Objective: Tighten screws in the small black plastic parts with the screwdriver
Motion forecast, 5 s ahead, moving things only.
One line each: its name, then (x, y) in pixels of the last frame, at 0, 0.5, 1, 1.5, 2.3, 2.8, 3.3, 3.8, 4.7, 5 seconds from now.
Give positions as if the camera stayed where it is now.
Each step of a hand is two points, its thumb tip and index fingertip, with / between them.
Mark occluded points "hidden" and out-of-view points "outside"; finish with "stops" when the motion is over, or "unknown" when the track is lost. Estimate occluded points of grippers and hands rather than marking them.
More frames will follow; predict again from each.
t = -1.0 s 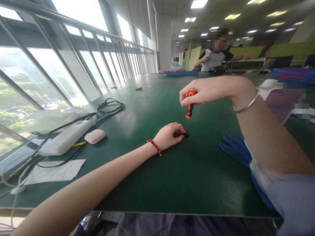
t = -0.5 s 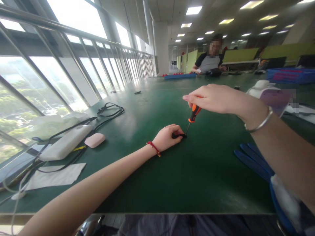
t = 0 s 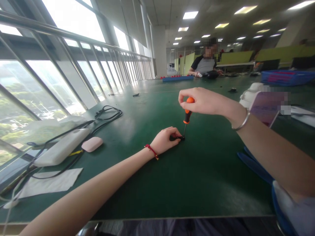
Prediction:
right hand: (182, 106)/(185, 106) (186, 108)/(188, 108) (188, 105)/(186, 106) (186, 110)/(190, 111) (187, 111)/(186, 108) (187, 109)/(188, 109) (186, 110)/(188, 107) (184, 110)/(186, 105) (185, 110)/(186, 108) (185, 110)/(187, 108)

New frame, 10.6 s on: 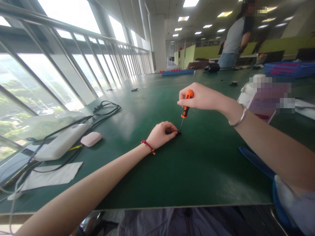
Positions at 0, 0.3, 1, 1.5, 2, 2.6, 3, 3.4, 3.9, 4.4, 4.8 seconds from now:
orange and black screwdriver: (186, 110) (184, 108) (186, 110) (187, 110) (187, 111) (181, 110) (193, 115) (194, 116) (200, 118) (186, 131) (186, 130)
right hand: (180, 105)/(184, 107) (181, 104)/(182, 101) (182, 103)/(183, 101) (183, 102)/(184, 103) (180, 104)/(185, 105) (173, 105)/(181, 105) (185, 109)/(192, 108) (191, 114)/(195, 106) (193, 114)/(192, 122) (182, 136)/(182, 134) (183, 136)/(182, 133)

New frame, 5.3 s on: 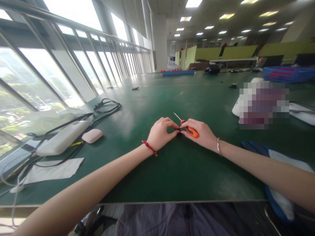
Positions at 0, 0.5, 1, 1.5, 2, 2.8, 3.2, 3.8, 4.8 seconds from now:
small black plastic part: (178, 132) (179, 133) (179, 133) (178, 134) (126, 109) hidden hidden hidden hidden
left hand: (178, 131)/(179, 129) (178, 132)/(179, 131) (178, 133)/(178, 132) (178, 136)/(178, 136) (128, 112)/(126, 112) unknown

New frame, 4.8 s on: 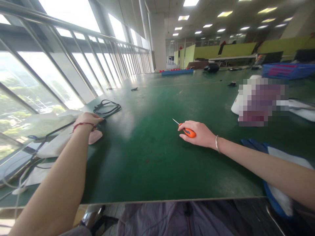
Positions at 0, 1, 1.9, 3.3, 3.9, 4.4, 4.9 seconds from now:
orange and black screwdriver: (185, 129) (194, 99) (191, 106) (191, 105) (191, 106) (188, 108) (188, 108)
left hand: (106, 122)/(101, 120) (184, 130)/(183, 129) (180, 129)/(180, 130) (181, 131)/(181, 130) (180, 132)/(180, 131) (177, 135)/(180, 132) (180, 135)/(181, 132)
right hand: (181, 136)/(179, 132) (186, 91)/(190, 93) (186, 101)/(188, 104) (184, 95)/(190, 103) (185, 99)/(185, 100) (181, 99)/(186, 104) (183, 102)/(184, 102)

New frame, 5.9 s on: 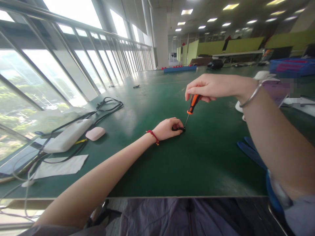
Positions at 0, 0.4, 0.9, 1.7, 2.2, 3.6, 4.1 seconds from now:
right hand: (186, 94)/(188, 100) (188, 98)/(188, 100) (187, 95)/(189, 101) (191, 97)/(192, 97) (188, 99)/(190, 100) (182, 99)/(186, 102) (184, 98)/(187, 101)

